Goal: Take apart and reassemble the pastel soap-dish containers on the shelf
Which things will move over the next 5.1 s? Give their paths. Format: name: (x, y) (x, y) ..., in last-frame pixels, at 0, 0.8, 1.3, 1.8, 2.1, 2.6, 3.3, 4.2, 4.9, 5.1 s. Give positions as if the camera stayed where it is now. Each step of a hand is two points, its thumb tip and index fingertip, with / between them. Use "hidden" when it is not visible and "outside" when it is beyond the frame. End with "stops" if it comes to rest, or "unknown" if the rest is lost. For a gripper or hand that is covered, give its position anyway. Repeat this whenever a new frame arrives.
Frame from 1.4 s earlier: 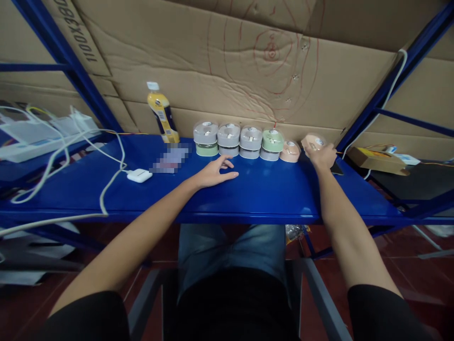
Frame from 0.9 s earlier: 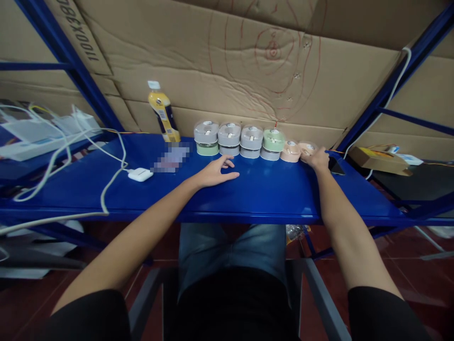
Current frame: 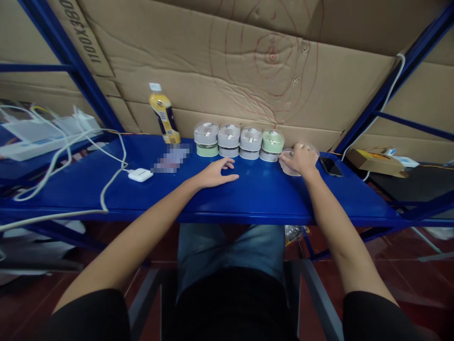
pink soap dish with clear lid: (289, 162) (248, 177) (247, 174) (238, 157) (247, 171) (246, 174) (247, 173) (246, 172) (311, 140) (308, 145)
left hand: (238, 177)/(236, 164) (241, 194)/(244, 163) (242, 186)/(246, 176) (236, 168)/(235, 155) (243, 185)/(239, 156) (242, 189)/(241, 159) (243, 188)/(238, 156) (240, 188)/(238, 157) (240, 176)/(236, 152) (240, 176)/(236, 153)
right hand: (279, 157)/(292, 151) (251, 191)/(242, 165) (265, 161)/(267, 144) (265, 161)/(269, 143) (254, 182)/(250, 153) (247, 190)/(239, 161) (248, 188)/(237, 162) (251, 189)/(242, 159) (304, 143)/(323, 137) (300, 146)/(319, 141)

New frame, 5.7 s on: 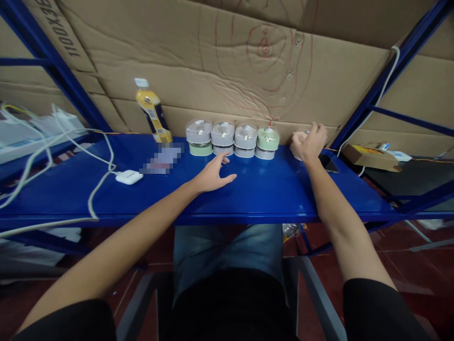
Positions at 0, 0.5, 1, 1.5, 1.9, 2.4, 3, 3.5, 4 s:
green soap dish with clear lid: (267, 139) (266, 137) (245, 157) (235, 172) (236, 171) (224, 154) (236, 169) (240, 172) (239, 174)
left hand: (235, 176)/(231, 154) (236, 176)/(231, 154) (234, 173)/(233, 152) (235, 189)/(234, 159) (236, 183)/(238, 172) (224, 162)/(223, 157) (236, 183)/(231, 151) (239, 191)/(234, 148) (238, 192)/(235, 153)
right hand: (293, 135)/(307, 125) (259, 140)/(275, 134) (258, 166)/(249, 143) (236, 190)/(231, 160) (255, 157)/(259, 142) (259, 149)/(264, 136) (244, 179)/(240, 152) (241, 186)/(232, 159) (238, 189)/(231, 162)

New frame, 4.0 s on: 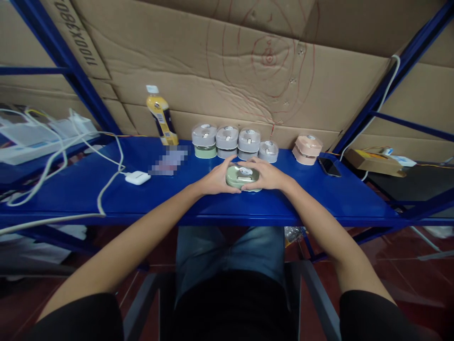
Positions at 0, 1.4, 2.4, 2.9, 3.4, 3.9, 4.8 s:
green soap dish with clear lid: (243, 176) (286, 156) (287, 152) stops
grey soap dish with clear lid: (268, 152) (268, 152) (268, 152) (268, 152) (265, 153) (260, 173) (243, 165)
left hand: (241, 194)/(239, 155) (238, 182)/(237, 161) (222, 160)/(218, 154) unknown
right hand: (241, 191)/(234, 164) (285, 162)/(294, 155) (207, 192)/(203, 185) (241, 159)/(237, 162) (259, 157)/(265, 149) (251, 179)/(256, 158) (264, 159)/(264, 150)

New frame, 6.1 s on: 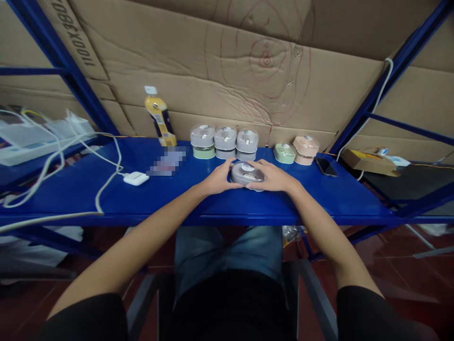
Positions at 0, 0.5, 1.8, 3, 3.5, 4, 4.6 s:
grey soap dish with clear lid: (247, 174) (267, 158) hidden hidden (266, 150) stops
grey soap dish with clear lid: (247, 141) (247, 141) (256, 139) (257, 138) (245, 170) (243, 173) (232, 151)
grey soap dish with clear lid: (225, 138) (225, 138) (237, 146) (229, 136) stops
left hand: (242, 186)/(239, 160) (237, 177)/(236, 164) (239, 167)/(230, 155) (236, 141)/(233, 133) (237, 185)/(239, 155) (243, 188)/(242, 160) (230, 160)/(229, 156)
right hand: (246, 189)/(245, 162) (268, 166)/(273, 157) (252, 144)/(267, 138) (254, 144)/(266, 137) (254, 186)/(243, 160) (245, 170)/(246, 152) (259, 148)/(266, 141)

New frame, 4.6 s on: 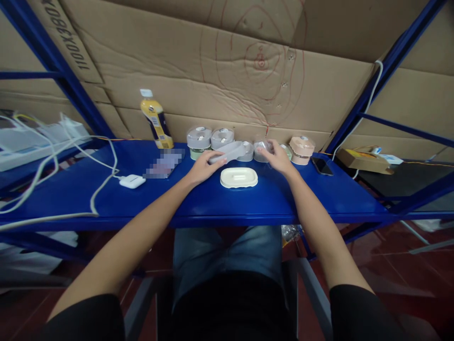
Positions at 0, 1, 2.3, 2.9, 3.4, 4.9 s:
grey soap dish with clear lid: (228, 152) (239, 174) (280, 143) stops
grey soap dish with clear lid: (245, 152) (245, 152) (245, 152) (240, 150) (246, 170) (233, 159)
left hand: (227, 161)/(226, 157) (239, 190)/(237, 159) (233, 171)/(229, 156) (232, 171)/(229, 159) (237, 182)/(229, 151) (231, 168)/(230, 159)
right hand: (255, 148)/(263, 142) (236, 189)/(230, 164) (273, 140)/(292, 137) (235, 161)/(237, 146) (234, 171)/(247, 156) (251, 153)/(259, 140)

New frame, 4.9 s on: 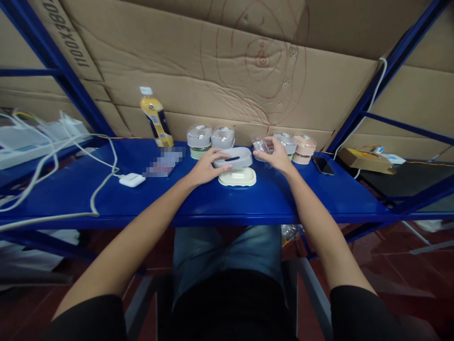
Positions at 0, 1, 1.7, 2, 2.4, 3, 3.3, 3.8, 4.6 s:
grey soap dish with clear lid: (233, 158) (238, 172) (243, 150) stops
grey soap dish with clear lid: (223, 137) (223, 137) (223, 137) (221, 138) (220, 137) (223, 134) (235, 130) (237, 170) (241, 171)
left hand: (231, 167)/(230, 158) (238, 186)/(234, 155) (229, 169)/(227, 162) (224, 167)/(223, 166) (224, 169)/(223, 168) (223, 168)/(222, 168) (223, 151)/(217, 147) (235, 177)/(233, 156) (238, 178)/(241, 174)
right hand: (251, 152)/(260, 139) (237, 186)/(231, 161) (250, 156)/(252, 150) (221, 144)/(233, 134) (213, 150)/(221, 130) (221, 142)/(225, 125) (234, 142)/(237, 121) (244, 187)/(233, 160) (253, 152)/(258, 144)

